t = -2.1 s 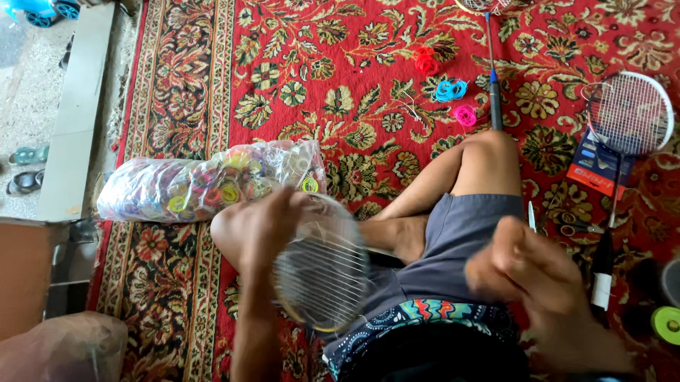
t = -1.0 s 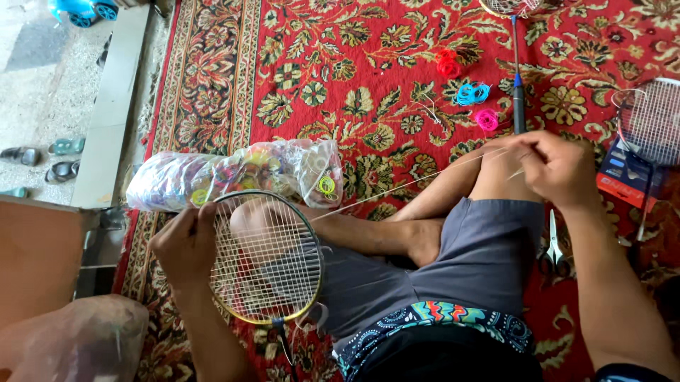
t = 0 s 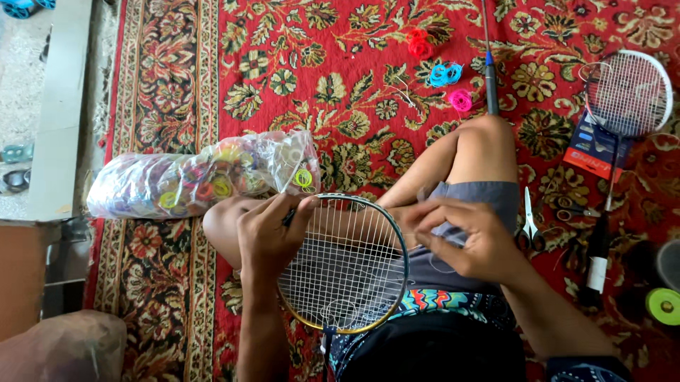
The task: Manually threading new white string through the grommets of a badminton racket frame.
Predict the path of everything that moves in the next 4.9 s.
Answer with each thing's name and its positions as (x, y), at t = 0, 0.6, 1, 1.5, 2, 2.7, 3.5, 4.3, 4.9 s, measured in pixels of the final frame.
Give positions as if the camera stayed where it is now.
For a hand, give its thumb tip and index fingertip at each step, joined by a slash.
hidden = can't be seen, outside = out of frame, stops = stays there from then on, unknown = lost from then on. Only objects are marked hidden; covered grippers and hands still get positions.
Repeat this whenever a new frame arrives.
badminton racket with blue, black and yellow frame: (342, 265) (343, 266) (348, 269) (356, 269) (367, 257) (382, 261) (390, 265) stops
white racket string: (433, 255) (438, 249) (426, 250) (434, 240) (443, 255) (452, 261) (463, 262) (456, 259) (455, 259)
left hand: (322, 197)/(310, 213) (317, 196)/(305, 215) (321, 201)/(308, 219) (334, 207)/(317, 217) (334, 203)/(339, 195) (379, 235)/(365, 203) (389, 239)/(378, 205) (390, 243)/(376, 208) (390, 242)/(369, 197)
right hand: (412, 239)/(416, 237) (415, 252)/(419, 251) (416, 258)/(414, 244) (408, 248)/(410, 224) (418, 237)/(413, 207) (417, 225)/(414, 185) (412, 218)/(405, 183) (396, 218)/(389, 190) (383, 223)/(377, 201)

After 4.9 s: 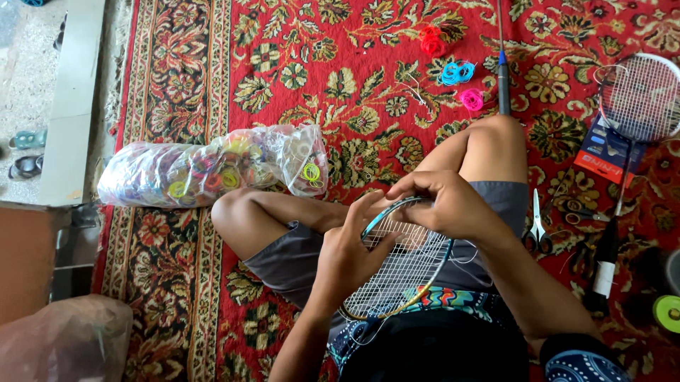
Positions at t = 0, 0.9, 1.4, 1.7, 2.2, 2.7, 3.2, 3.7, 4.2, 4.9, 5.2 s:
badminton racket with blue, black and yellow frame: (399, 260) (403, 261) (390, 257) (385, 261) (384, 263) (373, 279) (279, 258) (289, 250) (351, 256) (356, 259) (359, 260)
white racket string: (464, 255) (472, 263) (496, 242) (482, 253) (483, 251) (490, 257) (422, 197) (427, 205) (432, 215) (431, 220) (430, 235)
left hand: (400, 236)/(381, 189) (381, 218)/(383, 213) (373, 238)/(372, 209) (369, 239)/(372, 210) (363, 243)/(380, 221) (343, 224)/(363, 197) (239, 204)/(239, 189) (254, 186)/(244, 204) (339, 190)/(322, 195) (346, 192)/(326, 196) (355, 194)/(332, 197)
right hand: (393, 216)/(388, 195) (387, 216)/(373, 201) (404, 229)/(398, 225) (390, 228)/(394, 230) (386, 229)/(388, 231) (367, 249)/(361, 238) (479, 198)/(472, 179) (512, 139)/(518, 121) (423, 230)/(425, 231) (425, 236)/(426, 234) (421, 242)/(424, 234)

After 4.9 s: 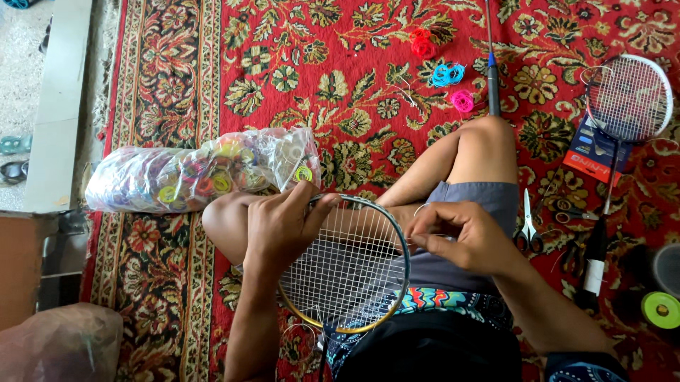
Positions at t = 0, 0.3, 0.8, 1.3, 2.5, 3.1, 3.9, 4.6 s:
badminton racket with blue, black and yellow frame: (344, 265) (347, 267) (357, 264) (362, 263) (379, 265) (383, 265) (386, 267) (379, 269)
white racket string: (419, 225) (418, 239) (417, 239) (432, 249) (444, 256) (432, 235) (416, 227) (398, 223)
left hand: (334, 197)/(313, 202) (342, 199)/(319, 203) (342, 219)/(345, 197) (338, 200)/(336, 191) (361, 221)/(360, 209) (369, 225)/(367, 210) (385, 243)/(367, 204) (385, 243)/(367, 199)
right hand: (414, 241)/(414, 239) (409, 246)/(412, 239) (413, 226)/(416, 218) (414, 239)/(402, 220) (424, 232)/(423, 200) (417, 225)/(413, 191) (402, 220)/(394, 198) (386, 224)/(377, 196)

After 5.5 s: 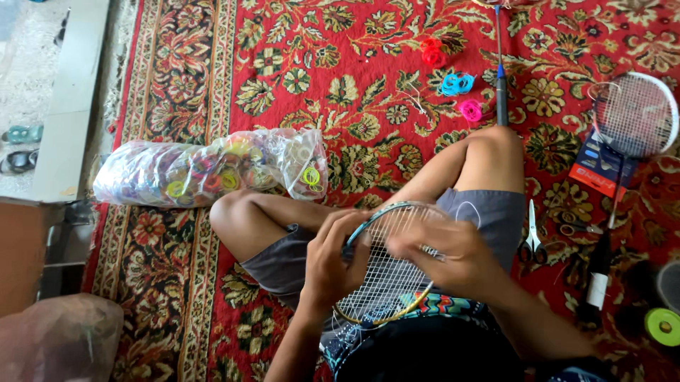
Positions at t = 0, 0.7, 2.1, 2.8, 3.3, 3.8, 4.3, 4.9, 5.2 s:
badminton racket with blue, black and yellow frame: (389, 265) (384, 267) (386, 267) (382, 272) (371, 307) (286, 262) (343, 267) (372, 270) (371, 269)
white racket string: (465, 215) (465, 222) (452, 232) (463, 240) (389, 200) (434, 206) (460, 209) (459, 261) (454, 260)
left hand: (369, 231)/(370, 214) (370, 246)/(367, 208) (357, 250)/(370, 226) (364, 258)/(373, 235) (385, 238)/(399, 218) (246, 198)/(249, 204) (321, 203)/(311, 214) (360, 204)/(344, 210) (362, 203)/(345, 211)
right hand: (392, 255)/(389, 255) (386, 233)/(390, 236) (403, 286)/(411, 298) (372, 237)/(393, 214) (398, 294)/(392, 295) (503, 185)/(516, 182) (500, 183)/(483, 169) (433, 242)/(432, 242) (431, 244)/(426, 241)

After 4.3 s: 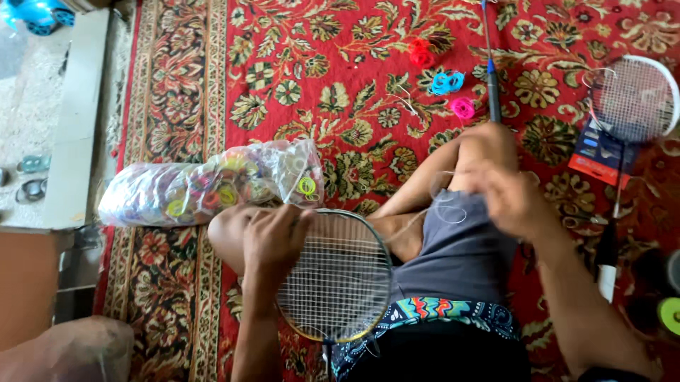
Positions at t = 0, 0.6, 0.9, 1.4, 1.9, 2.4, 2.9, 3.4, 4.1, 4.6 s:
badminton racket with blue, black and yellow frame: (334, 276) (359, 278) (358, 278) (358, 278) (364, 282) (369, 282) (371, 282) (376, 285) (376, 288) (373, 290)
white racket string: (448, 210) (446, 264) (443, 263) (443, 261) (433, 234) (438, 234) (427, 235) (423, 240) (463, 266) (457, 269)
left hand: (308, 214)/(299, 226) (344, 213)/(330, 220) (345, 212)/(329, 221) (351, 217)/(333, 221) (341, 227)/(341, 227) (349, 223)/(349, 222) (352, 226)/(353, 225) (358, 229)/(357, 234) (340, 230)/(341, 254) (340, 231)/(344, 251)
right hand: (486, 181)/(468, 168) (420, 246)/(419, 246) (418, 248)/(414, 245) (419, 254)/(421, 239) (418, 243)/(415, 220) (421, 244)/(418, 214) (412, 241)/(403, 208) (405, 236)/(397, 207) (390, 238)/(381, 214) (383, 240)/(372, 213)

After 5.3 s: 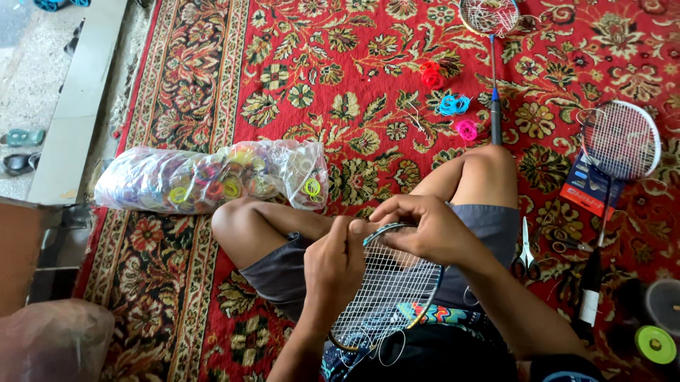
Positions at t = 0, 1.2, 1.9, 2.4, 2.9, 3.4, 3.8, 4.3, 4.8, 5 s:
badminton racket with blue, black and yellow frame: (386, 289) (384, 287) (375, 291) (374, 293) (374, 295) (372, 297) (371, 297) (372, 298) (368, 312) (335, 280)
white racket string: (467, 294) (391, 260) (492, 259) (489, 254) (486, 252) (481, 253) (479, 252) (481, 255) hidden hidden
left hand: (356, 225)/(358, 237) (369, 254)/(369, 229) (361, 258)/(376, 241) (363, 262)/(377, 245) (361, 264)/(377, 245) (363, 271)/(377, 248) (361, 269)/(376, 248) (361, 272)/(375, 252) (378, 222)/(381, 235) (337, 210)/(321, 219)
right hand: (379, 241)/(372, 220) (404, 264)/(399, 262) (384, 251)/(389, 255) (385, 255)/(389, 260) (380, 255)/(387, 261) (377, 255)/(388, 262) (379, 253)/(386, 261) (381, 259)/(391, 264) (434, 279)/(433, 285) (445, 240)/(466, 246)

